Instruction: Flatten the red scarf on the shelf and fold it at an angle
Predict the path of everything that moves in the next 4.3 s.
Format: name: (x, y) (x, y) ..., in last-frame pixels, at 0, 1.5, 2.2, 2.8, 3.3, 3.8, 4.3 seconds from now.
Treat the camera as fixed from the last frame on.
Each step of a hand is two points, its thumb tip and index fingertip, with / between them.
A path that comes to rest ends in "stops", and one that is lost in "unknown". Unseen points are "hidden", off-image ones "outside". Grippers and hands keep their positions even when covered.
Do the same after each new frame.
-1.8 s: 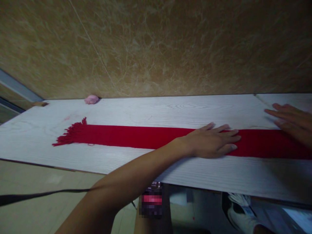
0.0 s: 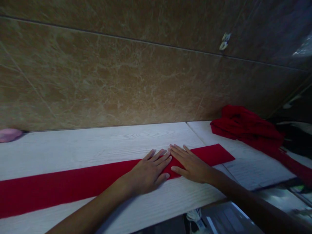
left hand: (170, 176)/(172, 158) (173, 185)/(171, 157) stops
right hand: (170, 169)/(166, 151) (177, 162)/(170, 150) (177, 163)/(170, 150) (174, 170)/(169, 152) (174, 174)/(169, 151) (175, 171)/(169, 151) (175, 170)/(169, 153)

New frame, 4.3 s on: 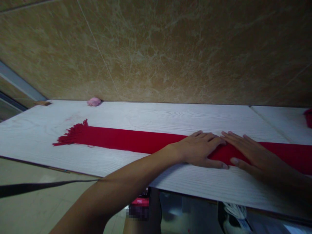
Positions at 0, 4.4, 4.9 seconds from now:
left hand: (229, 169)/(227, 146) (226, 163)/(224, 141) unknown

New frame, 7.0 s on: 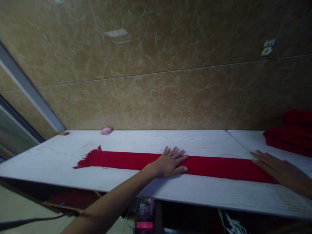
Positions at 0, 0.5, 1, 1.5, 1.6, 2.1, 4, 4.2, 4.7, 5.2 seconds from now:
long red fringed scarf: (171, 163) (171, 163) (171, 163) (171, 163) (171, 163) (171, 163) hidden (176, 137) (175, 149) (177, 149)
left hand: (189, 170)/(188, 156) (129, 155)/(132, 148) (119, 153)/(122, 147) (119, 154)/(121, 147) (118, 154)/(122, 147) (124, 147)/(127, 141) (181, 152)/(182, 143) stops

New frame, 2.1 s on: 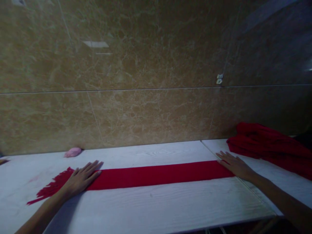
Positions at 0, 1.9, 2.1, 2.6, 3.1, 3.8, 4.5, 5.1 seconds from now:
long red fringed scarf: (152, 175) hidden (156, 164) (158, 165) (160, 165) stops
left hand: (97, 172)/(102, 163) (164, 169)/(164, 158) (165, 169)/(164, 158) (165, 169)/(163, 158) (165, 169)/(163, 158) (165, 169)/(163, 158) (183, 198)/(176, 196) (176, 181)/(167, 178)

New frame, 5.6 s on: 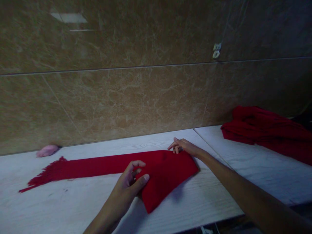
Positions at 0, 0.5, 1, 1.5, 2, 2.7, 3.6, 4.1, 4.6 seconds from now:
long red fringed scarf: (147, 161) (149, 162) (146, 158) (145, 158) (144, 159) (144, 159) (161, 158) (164, 157) (152, 159)
left hand: (149, 173)/(143, 168) (143, 183)/(134, 176) (147, 200)/(144, 186) (176, 174)/(174, 157) (172, 145)/(174, 146) (175, 150)/(171, 153) (204, 126)/(198, 128) (208, 117)/(207, 115) (159, 172)/(151, 164)
right hand: (173, 138)/(169, 152) (170, 141)/(169, 152) (166, 144)/(165, 146) (166, 148)/(162, 144) (180, 136)/(183, 146) (179, 138)/(177, 142) (186, 172)/(179, 165) (212, 152)/(182, 139) (201, 145)/(178, 139)

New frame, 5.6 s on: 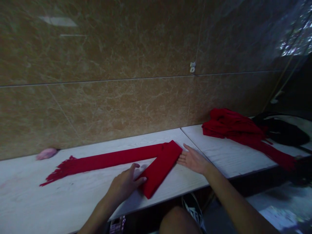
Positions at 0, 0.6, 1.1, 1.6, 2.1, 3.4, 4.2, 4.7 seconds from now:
left hand: (141, 175)/(138, 167) (148, 154)/(150, 152) (128, 148)/(126, 154) (112, 152)/(115, 148) (92, 154)/(97, 154) (160, 136)/(161, 140) (149, 147)/(142, 152) (94, 157)/(87, 169)
right hand: (182, 145)/(175, 150) (164, 147)/(166, 142) (164, 147)/(165, 141) (165, 137)/(164, 133) (169, 134)/(170, 140) (167, 134)/(170, 141) (173, 136)/(176, 142) (175, 137)/(179, 143)

